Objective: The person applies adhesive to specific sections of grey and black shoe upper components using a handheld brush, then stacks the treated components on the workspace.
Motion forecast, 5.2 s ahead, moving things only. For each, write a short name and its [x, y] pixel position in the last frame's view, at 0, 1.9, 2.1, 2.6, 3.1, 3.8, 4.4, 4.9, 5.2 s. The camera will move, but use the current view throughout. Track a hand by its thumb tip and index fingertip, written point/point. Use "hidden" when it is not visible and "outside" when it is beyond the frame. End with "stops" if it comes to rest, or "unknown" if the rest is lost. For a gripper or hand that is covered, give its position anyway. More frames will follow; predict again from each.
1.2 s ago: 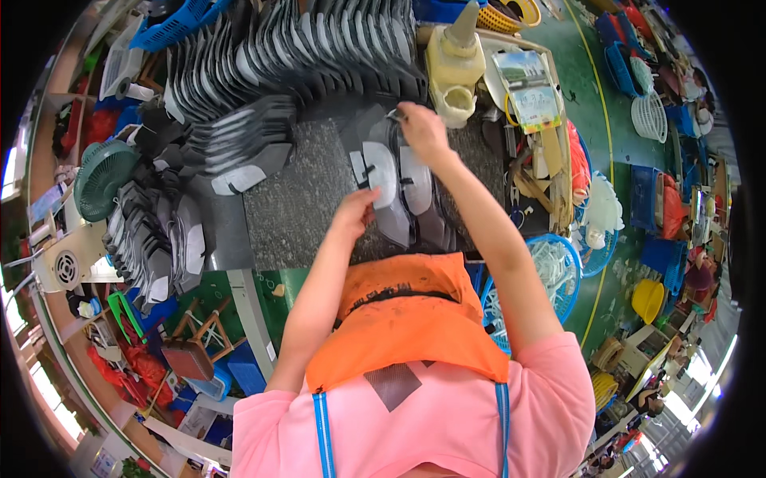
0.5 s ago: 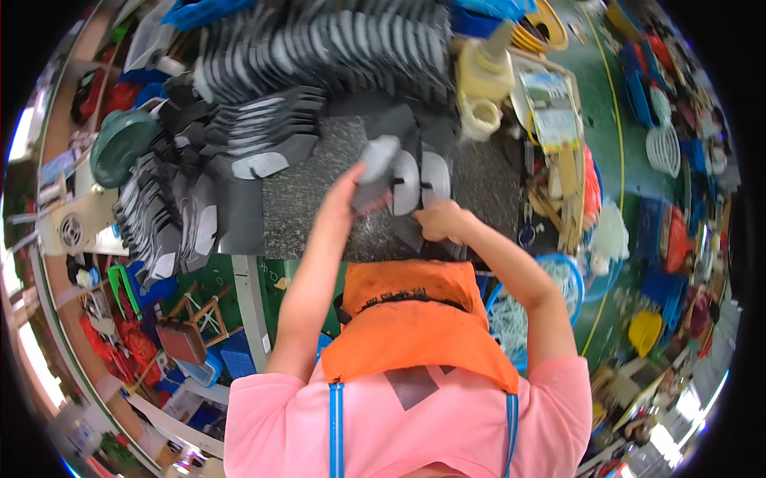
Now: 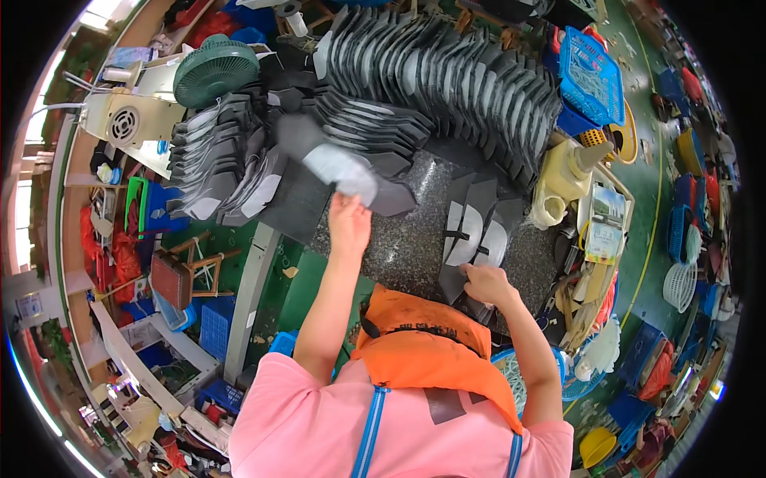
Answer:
small glue brush: hidden [490, 298] [498, 271] [491, 266] [489, 270] [561, 208] [496, 290] [491, 273] [508, 197]
grey and black shoe upper piece: [464, 234] [452, 221] [474, 241] [481, 222] [475, 144] [476, 237] [469, 248] [472, 248] [477, 249]
left hand: [360, 194]/[350, 178] [444, 218]/[450, 221] [464, 236]/[468, 240] [474, 210]/[476, 215] [462, 144]/[467, 144] [466, 241]/[466, 227] [460, 256]/[464, 255] [460, 255]/[465, 253] [466, 267]/[474, 259]
right hand: [472, 285]/[466, 268] [489, 297]/[489, 296] [491, 279]/[492, 284] [487, 278]/[492, 278] [488, 275]/[495, 276] [560, 219]/[562, 208] [503, 284]/[500, 276] [490, 277]/[489, 275] [514, 206]/[512, 203]

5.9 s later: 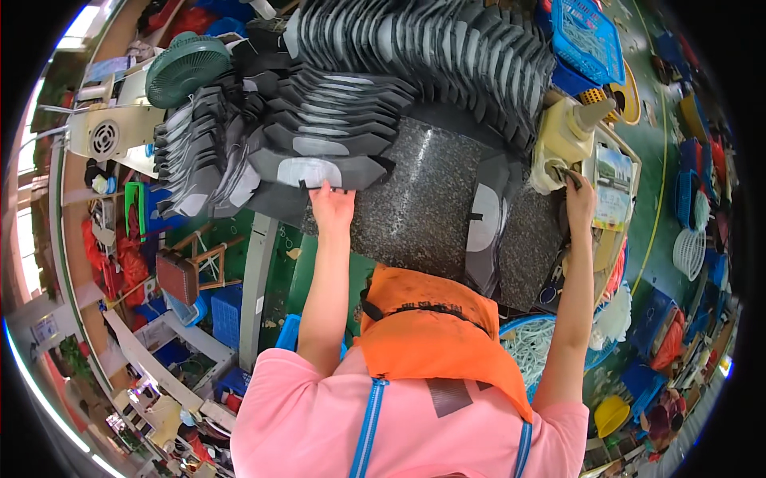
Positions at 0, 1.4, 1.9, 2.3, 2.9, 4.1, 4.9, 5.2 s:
small glue brush: [565, 174] [503, 262] [554, 169] [562, 168] [567, 182] [505, 214] hidden hidden
grey and black shoe upper piece: [311, 172] [317, 157] [317, 157] [317, 157] hidden hidden hidden hidden
grey and black shoe upper piece: [483, 216] [472, 215] [469, 205] [309, 181] [316, 166] stops
grey and black shoe upper piece: hidden hidden hidden [488, 215] [481, 212] [482, 220] [489, 221] [363, 135]
left hand: [328, 178]/[320, 165] [464, 225]/[463, 230] [453, 212]/[457, 208] [313, 188]/[308, 179] [473, 242]/[471, 226] [469, 227]/[465, 234] [473, 226]/[478, 228] [375, 169]/[360, 147]
right hand: [570, 177]/[573, 171] [505, 261]/[503, 254] [553, 175]/[555, 170] [564, 170]/[566, 164] [564, 191]/[566, 183] [506, 221]/[505, 210] [504, 281]/[491, 264] [507, 276]/[494, 260]

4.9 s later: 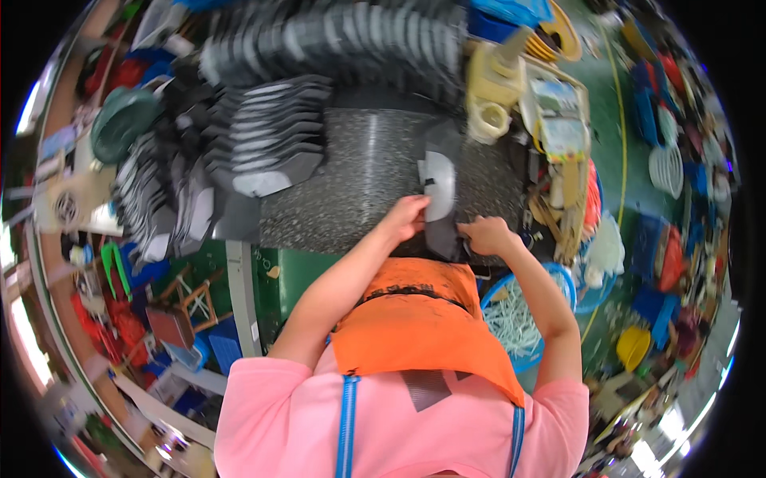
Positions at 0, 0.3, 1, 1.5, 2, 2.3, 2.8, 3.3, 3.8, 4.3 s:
small glue brush: hidden hidden hidden hidden hidden hidden [501, 122] [450, 147] [463, 235] [433, 143]
grey and black shoe upper piece: [439, 185] [280, 136] [263, 191] stops
grey and black shoe upper piece: hidden [443, 187] [443, 187] [437, 185] [419, 167] [420, 166] [413, 190] [421, 197] [419, 196] [425, 195]
left hand: [428, 196]/[434, 197] [306, 167]/[287, 150] [295, 186]/[300, 186] [437, 215]/[425, 214] [410, 171]/[418, 178] [410, 150]/[424, 149] [413, 200]/[416, 187] [417, 208]/[421, 209] [416, 208]/[417, 210] [418, 206]/[424, 205]
right hand: [475, 241]/[458, 228] [477, 235]/[459, 224] [481, 233]/[468, 220] [480, 247]/[459, 231] [475, 245]/[458, 233] [473, 230]/[463, 224] [504, 127]/[502, 113] [452, 160]/[450, 149] [463, 229]/[458, 223] [442, 154]/[439, 146]

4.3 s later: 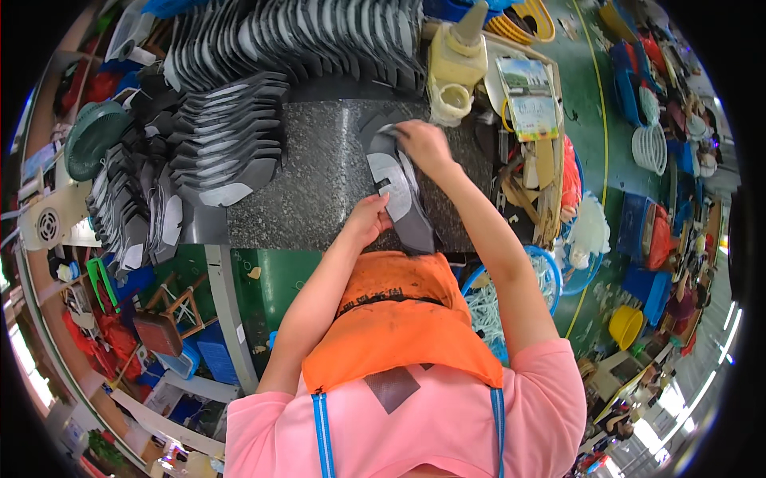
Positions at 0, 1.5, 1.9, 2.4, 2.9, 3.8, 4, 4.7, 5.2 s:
small glue brush: [394, 130] [443, 182] [445, 185] [448, 217] [433, 198] [465, 93] [474, 96] [487, 93] [473, 73]
grey and black shoe upper piece: [390, 184] [231, 203] [231, 203] [231, 203] [231, 203] [231, 203] [231, 203] hidden hidden
grey and black shoe upper piece: [409, 173] [398, 182] [397, 182] [397, 181] [398, 181] [300, 184] [233, 238] [227, 214] [227, 214]
left hand: [384, 196]/[390, 194] [396, 199]/[393, 195] [396, 207]/[386, 200] [394, 205]/[393, 207] [396, 215]/[399, 208] [313, 206]/[303, 189] [253, 244]/[238, 236] [244, 222]/[242, 218] [329, 196]/[316, 177]
right hand: [404, 140]/[400, 133] [438, 179]/[437, 177] [438, 186]/[436, 182] [444, 216]/[439, 207] [425, 198]/[420, 190] [462, 90]/[468, 85] [481, 91]/[484, 85] [485, 94]/[488, 92] [462, 39]/[497, 30]

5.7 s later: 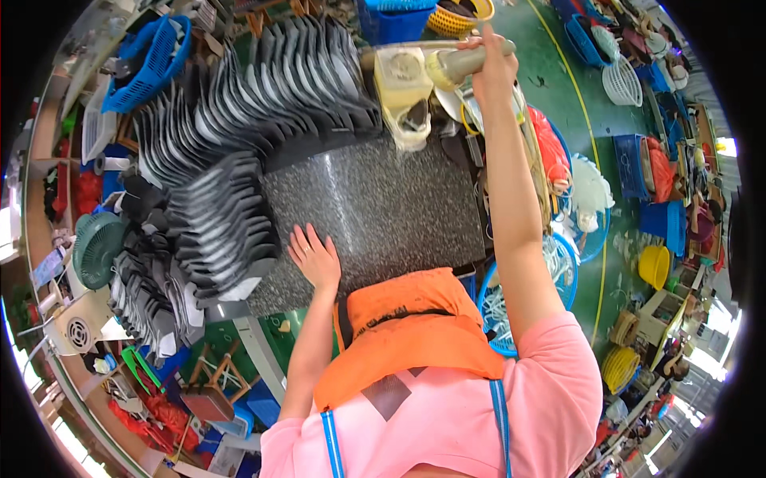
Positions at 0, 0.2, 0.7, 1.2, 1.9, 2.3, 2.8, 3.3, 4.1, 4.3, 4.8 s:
beige cone-shaped glue pot cap: [464, 62] [424, 108] [419, 121] stops
left hand: [329, 240]/[309, 227] [330, 242]/[312, 228] [333, 247]/[313, 232] [334, 249]/[315, 234] [330, 200]/[311, 177] [328, 207]/[308, 187] [324, 202]/[304, 183] [325, 209]/[304, 187] [404, 226]/[386, 196] [412, 268]/[402, 240] [346, 202]/[328, 179]
right hand: [486, 33]/[480, 44] [411, 85]/[420, 93] [437, 104]/[432, 96] [438, 100]/[413, 77] [366, 179]/[353, 163] [348, 186]/[343, 158] [416, 237]/[418, 207] [362, 202]/[347, 171] [421, 217]/[416, 186] [417, 214]/[406, 183] [374, 204]/[354, 178]

